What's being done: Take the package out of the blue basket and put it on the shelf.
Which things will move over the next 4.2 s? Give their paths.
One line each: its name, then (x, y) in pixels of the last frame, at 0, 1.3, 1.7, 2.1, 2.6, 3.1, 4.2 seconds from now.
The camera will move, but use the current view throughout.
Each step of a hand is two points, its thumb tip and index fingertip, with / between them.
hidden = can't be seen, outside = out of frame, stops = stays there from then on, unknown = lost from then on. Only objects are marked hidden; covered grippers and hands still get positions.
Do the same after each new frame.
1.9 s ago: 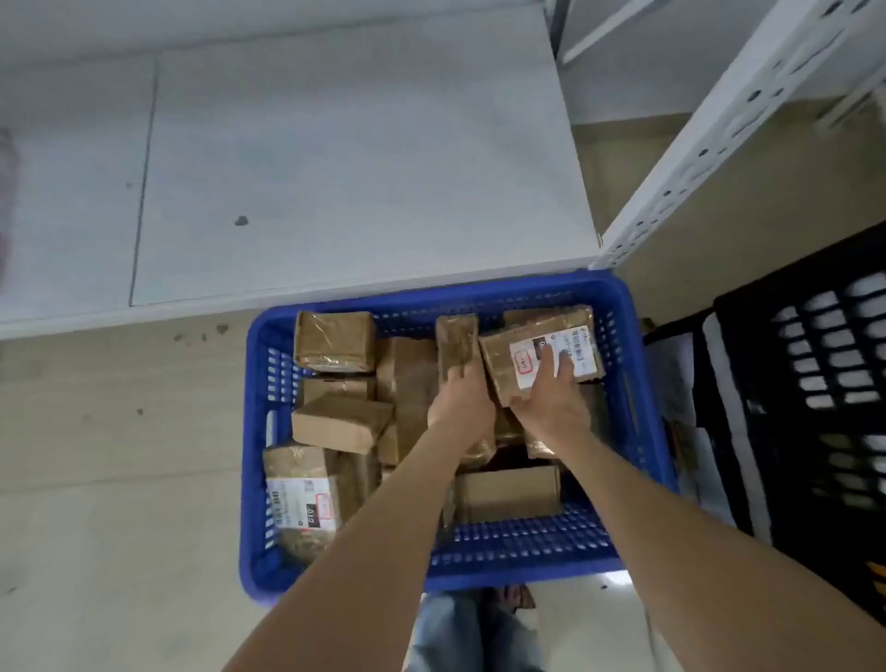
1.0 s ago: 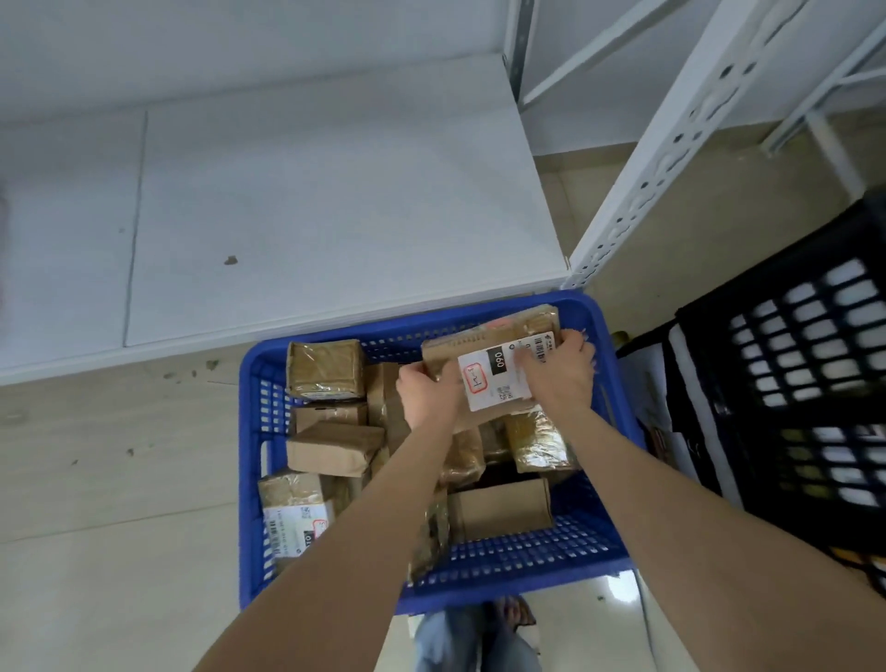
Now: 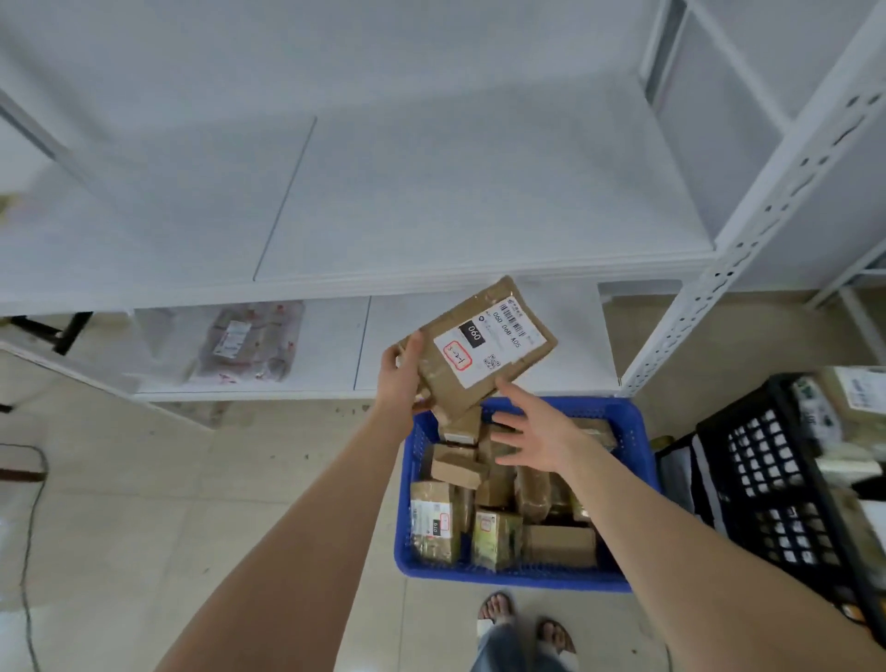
flat taped brown box with white 060 label: (479, 346) (465, 238) (418, 222) (227, 199) outside hidden outside
left hand: (422, 336)/(416, 347) (408, 130)/(390, 109) (333, 128)/(320, 81) (89, 81)/(69, 44) unknown
right hand: (491, 380)/(492, 397) (508, 323)/(503, 288) (471, 307)/(470, 291) (284, 281)/(319, 259) outside outside outside

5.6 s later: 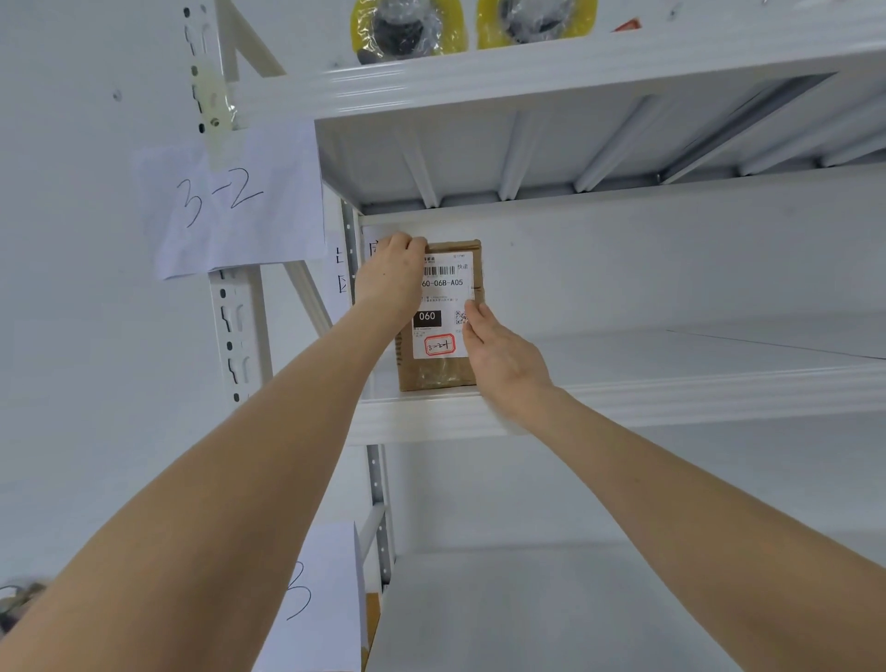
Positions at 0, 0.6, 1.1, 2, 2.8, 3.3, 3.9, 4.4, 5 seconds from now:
flat taped brown box with white 060 label: (439, 316) (441, 316) (442, 315) (441, 314) (449, 334) stops
left hand: (413, 277)/(417, 238) (418, 285)/(422, 242) (415, 286)/(423, 246) (411, 286)/(425, 234) (632, 345)/(661, 303) outside outside outside outside
right hand: (479, 340)/(467, 301) (473, 356)/(464, 330) (471, 344)/(461, 321) (477, 352)/(463, 324) (682, 391)/(675, 342) outside outside outside outside

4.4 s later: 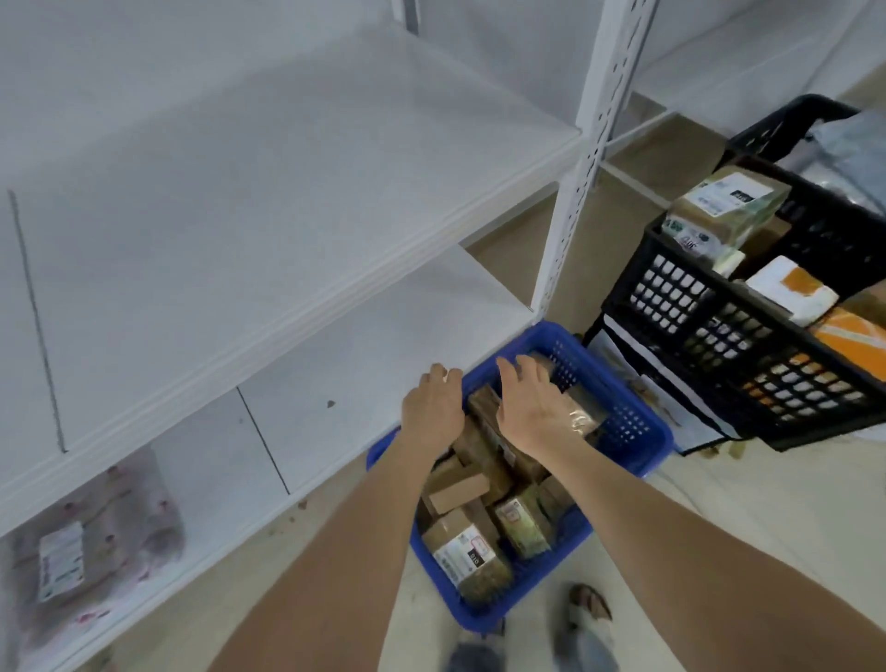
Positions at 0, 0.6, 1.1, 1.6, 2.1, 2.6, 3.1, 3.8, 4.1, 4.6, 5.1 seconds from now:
tall torn brown box with white 060 label: (496, 423) (504, 425) (508, 430) (504, 389) (500, 368) (491, 326) (335, 220) hidden hidden hidden hidden
left hand: (452, 401)/(454, 371) (502, 442)/(495, 424) (496, 446)/(485, 431) (492, 372)/(455, 376) (503, 383)/(487, 382) (476, 404)/(469, 357) (205, 333)/(109, 279) unknown
right hand: (500, 399)/(504, 350) (515, 448)/(527, 405) (509, 440)/(525, 403) (539, 401)/(533, 376) (570, 395)/(555, 381) (597, 382)/(579, 352) (420, 306)/(444, 250) unknown

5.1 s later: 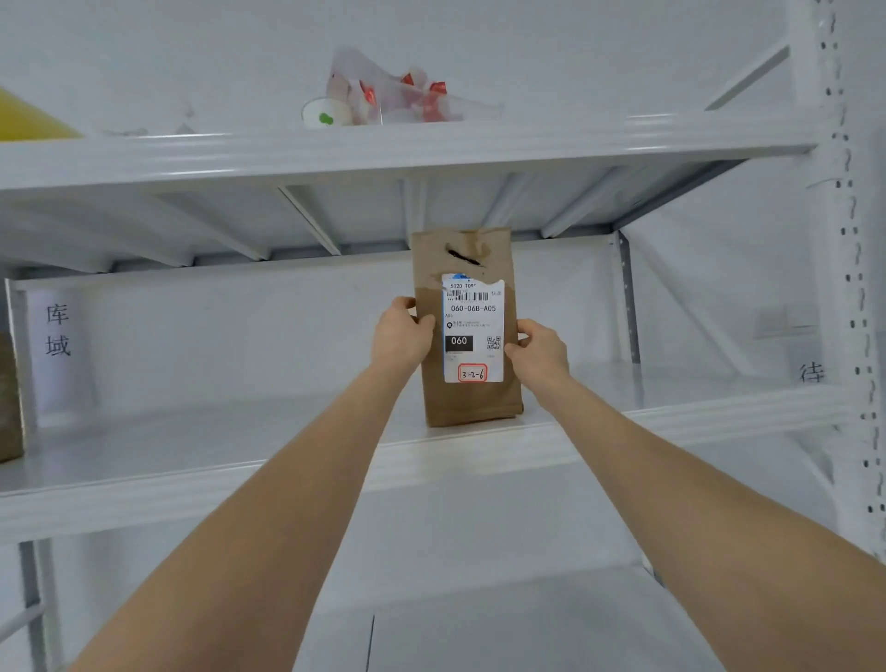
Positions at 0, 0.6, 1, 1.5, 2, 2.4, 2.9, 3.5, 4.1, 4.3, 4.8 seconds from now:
tall torn brown box with white 060 label: (468, 327) (466, 334) (465, 333) (462, 334) (455, 334) (452, 334) (451, 334) (449, 333) (447, 332) (448, 352) (448, 352)
left hand: (428, 316)/(415, 302) (472, 287)/(463, 227) (461, 296)/(464, 233) (454, 307)/(459, 240) (446, 310)/(451, 250) (444, 312)/(449, 256) (440, 315)/(448, 257) (433, 307)/(446, 255) (424, 313)/(434, 268) (440, 334)/(442, 286) (499, 425)/(510, 398)
right hand: (510, 342)/(499, 328) (505, 367)/(509, 315) (513, 374)/(497, 321) (511, 364)/(491, 325) (496, 362)/(482, 325) (491, 365)/(479, 333) (488, 364)/(472, 343) (489, 372)/(473, 354) (494, 383)/(472, 355) (501, 390)/(477, 357) (552, 473)/(538, 417)

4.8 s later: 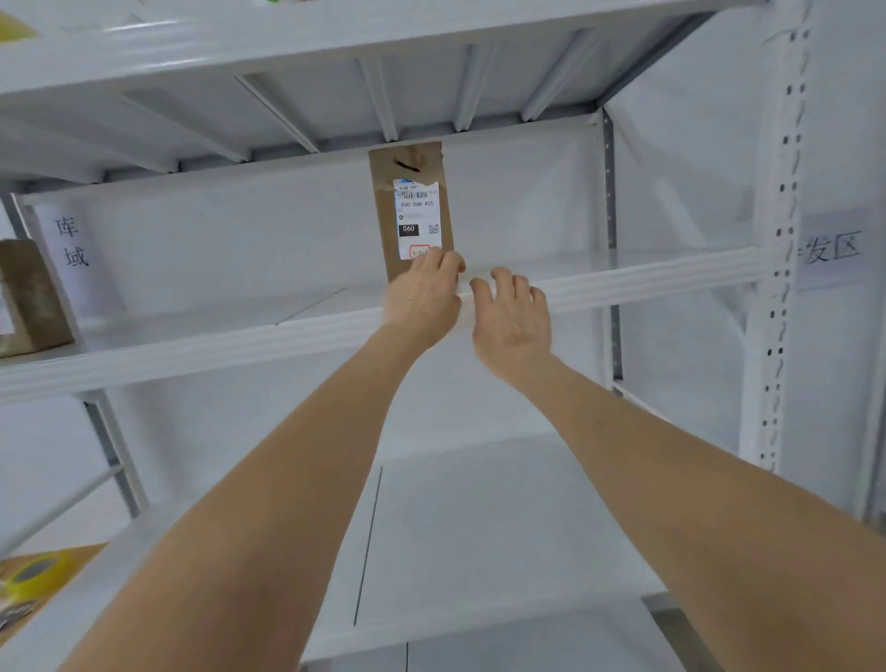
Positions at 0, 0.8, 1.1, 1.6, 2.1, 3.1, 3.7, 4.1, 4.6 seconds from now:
small taped brown box with white 010 label: hidden outside outside outside outside outside (686, 655) (640, 597) (583, 538)
left hand: (442, 285)/(453, 264) outside/(606, 638) outside outside outside outside (684, 654)/(623, 620) (622, 618)/(580, 565) (588, 552)/(536, 513)
right hand: (488, 324)/(479, 280) outside/(662, 643) outside outside outside outside outside/(704, 671) (686, 659)/(671, 638) (629, 608)/(609, 579)

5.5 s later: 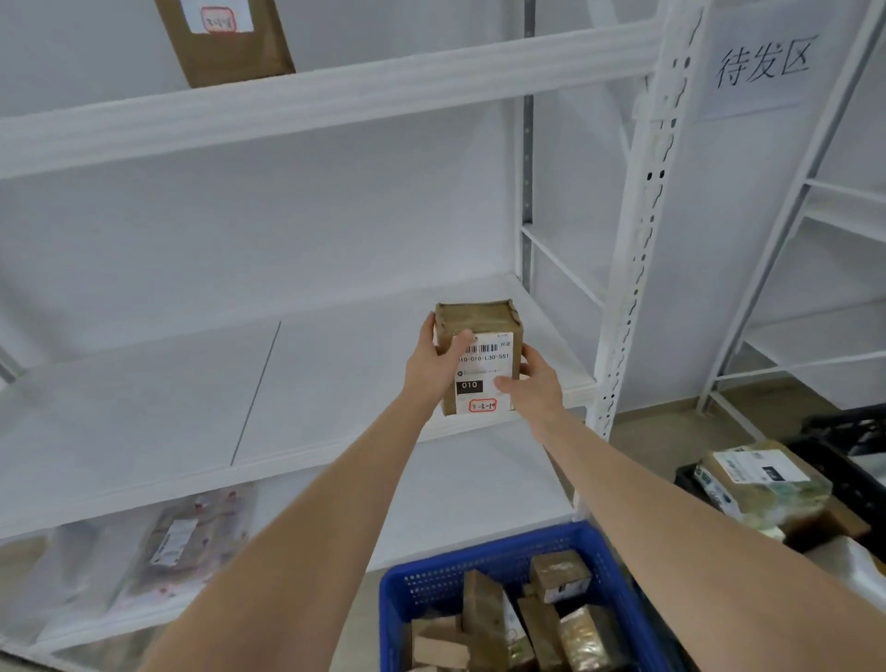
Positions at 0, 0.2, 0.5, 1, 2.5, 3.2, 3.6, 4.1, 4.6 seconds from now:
small taped brown box with white 010 label: (479, 358) (510, 350) (517, 356) (517, 359) (508, 339) (500, 328) (503, 327) stops
left hand: (469, 328)/(437, 311) (503, 329)/(475, 313) (509, 344)/(497, 321) (507, 352)/(498, 327) (513, 339)/(515, 305) (498, 331)/(506, 292) (496, 332)/(504, 292) (458, 416)/(467, 384) (451, 589)/(448, 562)
right hand: (498, 385)/(507, 345) (541, 367)/(538, 337) (552, 365)/(540, 345) (549, 370)/(552, 347) (522, 379)/(529, 341) (515, 362)/(523, 327) (517, 370)/(524, 336) (503, 419)/(500, 383) (496, 578)/(503, 526)

